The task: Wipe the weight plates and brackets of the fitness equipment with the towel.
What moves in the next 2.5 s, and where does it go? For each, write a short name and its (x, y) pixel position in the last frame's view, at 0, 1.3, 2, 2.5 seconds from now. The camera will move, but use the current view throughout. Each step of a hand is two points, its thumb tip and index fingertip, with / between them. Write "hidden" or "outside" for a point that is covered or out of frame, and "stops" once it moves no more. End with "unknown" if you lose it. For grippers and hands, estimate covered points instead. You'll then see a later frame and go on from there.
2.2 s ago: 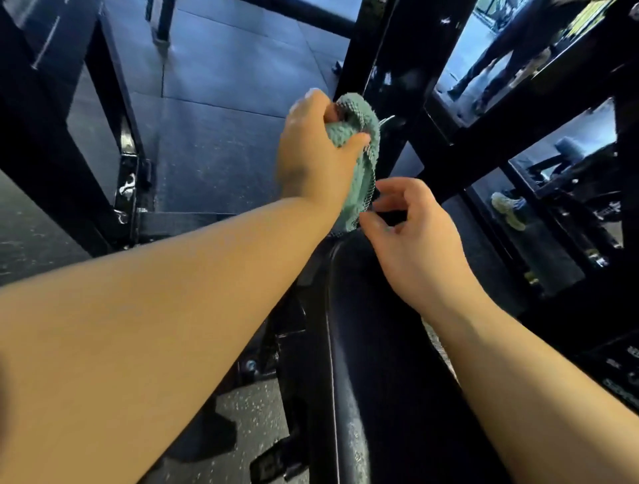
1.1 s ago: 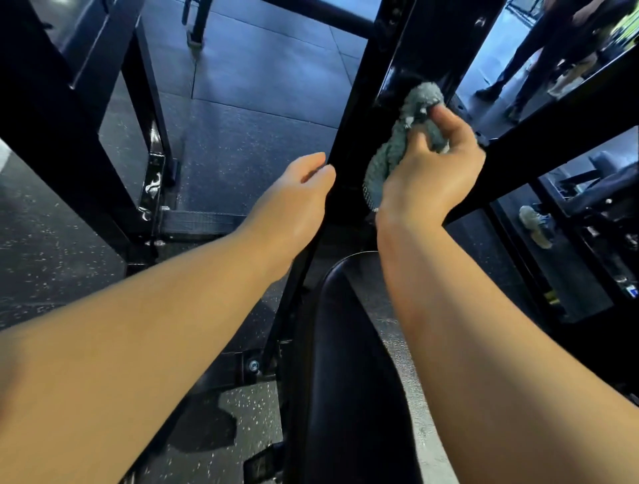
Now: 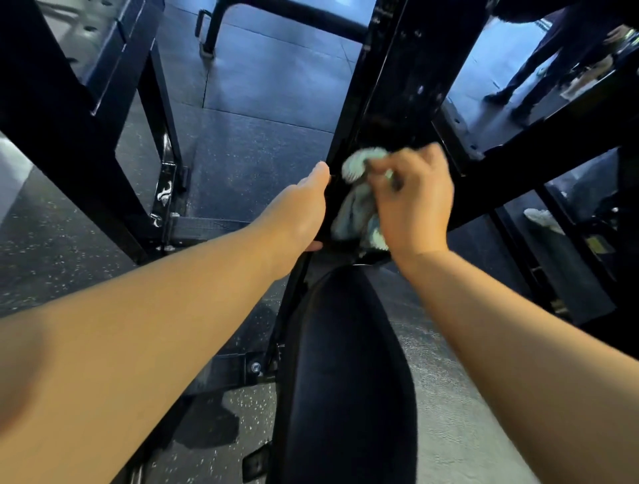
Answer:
green towel: (357, 198) (386, 148) (341, 223) (338, 246)
left hand: (320, 162)/(331, 175) (341, 89)/(340, 110) (320, 144)/(345, 155) (326, 159)/(337, 172)
right hand: (377, 169)/(378, 164) (415, 109)/(409, 103) (351, 200)/(343, 194) (350, 233)/(344, 227)

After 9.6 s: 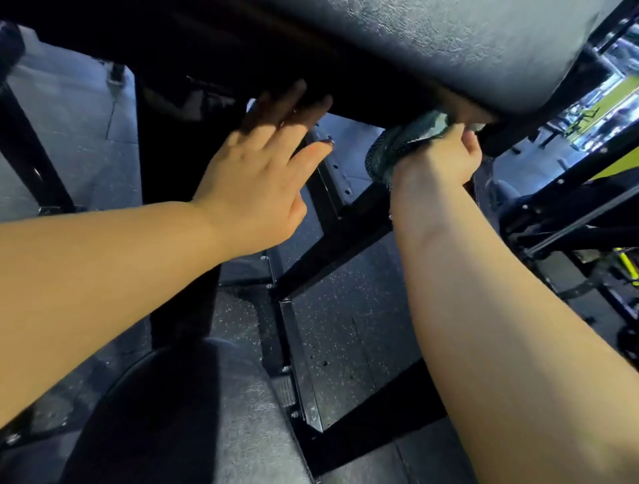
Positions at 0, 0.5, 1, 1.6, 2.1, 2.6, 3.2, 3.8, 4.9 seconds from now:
green towel: hidden hidden (345, 131) (472, 162) (563, 65) (578, 54) (575, 80) (552, 94) (202, 165)
left hand: (291, 189)/(312, 142) (326, 186)/(356, 129) (297, 175)/(308, 151) (371, 204)/(397, 182) (488, 168)/(505, 121) (545, 153)/(561, 66) (554, 153)/(551, 83) (531, 163)/(520, 101) (80, 172)/(78, 127)

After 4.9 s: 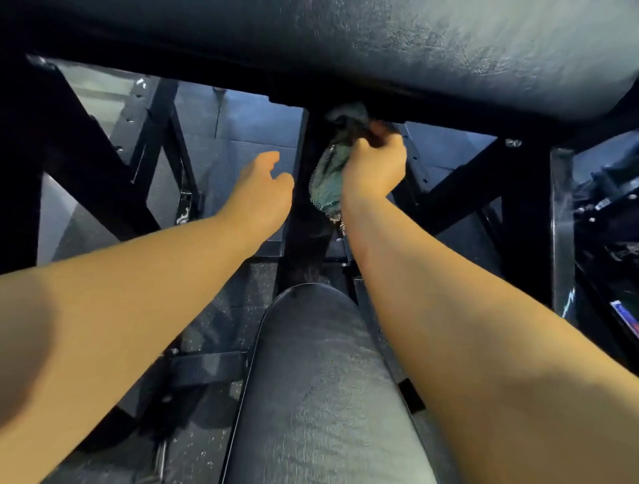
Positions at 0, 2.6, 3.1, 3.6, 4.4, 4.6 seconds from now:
green towel: (334, 165) (228, 122) (327, 150) (309, 245) (341, 197) (330, 171)
left hand: (284, 172)/(275, 145) (172, 124)/(151, 64) (299, 171)/(296, 141) (308, 235)/(294, 210) (271, 213)/(281, 212) (275, 180)/(283, 182)
right hand: (360, 141)/(361, 126) (256, 103)/(263, 85) (343, 141)/(342, 130) (314, 226)/(311, 223) (349, 197)/(352, 165) (306, 179)/(322, 147)

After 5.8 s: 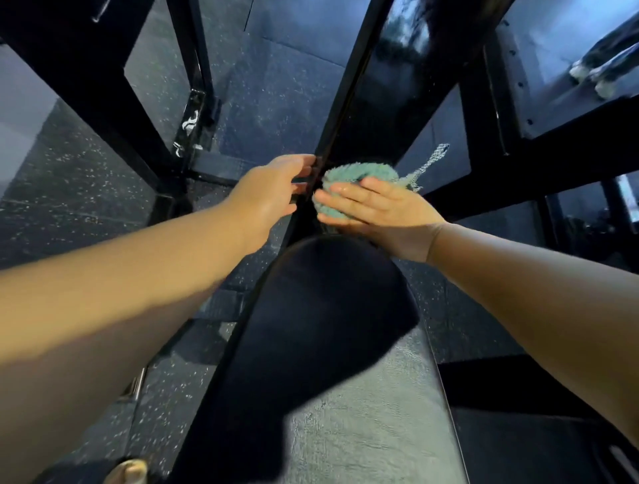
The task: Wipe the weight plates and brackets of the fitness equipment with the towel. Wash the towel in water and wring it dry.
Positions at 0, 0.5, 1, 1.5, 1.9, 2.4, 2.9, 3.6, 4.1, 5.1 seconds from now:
green towel: (359, 184) (377, 140) outside (392, 94) (375, 102) (356, 143) (346, 289) outside outside outside
left hand: (303, 162)/(323, 157) (311, 138)/(333, 150) outside/(377, 9) (274, 103)/(303, 120) (279, 147)/(302, 157) (268, 170)/(303, 184) (349, 269)/(344, 236) outside outside unknown
right hand: (353, 213)/(317, 200) (367, 170)/(327, 149) (396, 17)/outside (311, 137)/(324, 128) (314, 138)/(323, 136) (320, 200)/(316, 199) (353, 253)/(317, 248) outside outside outside

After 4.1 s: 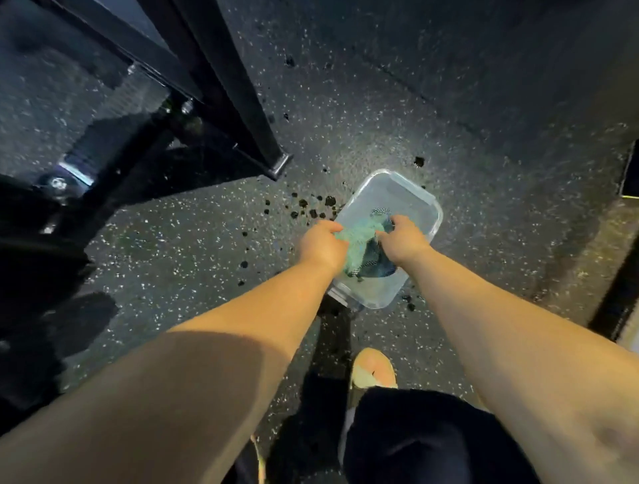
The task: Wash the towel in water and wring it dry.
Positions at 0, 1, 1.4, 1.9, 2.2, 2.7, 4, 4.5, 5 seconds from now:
green towel: (365, 247) (365, 245) (358, 248) (357, 251) (356, 245) (372, 255) (374, 247) (376, 241) (383, 235)
right hand: (378, 230)/(386, 219) (370, 212)/(378, 214) (343, 218)/(355, 227) (357, 227)/(364, 220) (346, 215)/(349, 232) (371, 239)/(369, 233) (379, 259)/(368, 233) (359, 264)/(359, 250) (374, 213)/(375, 216)

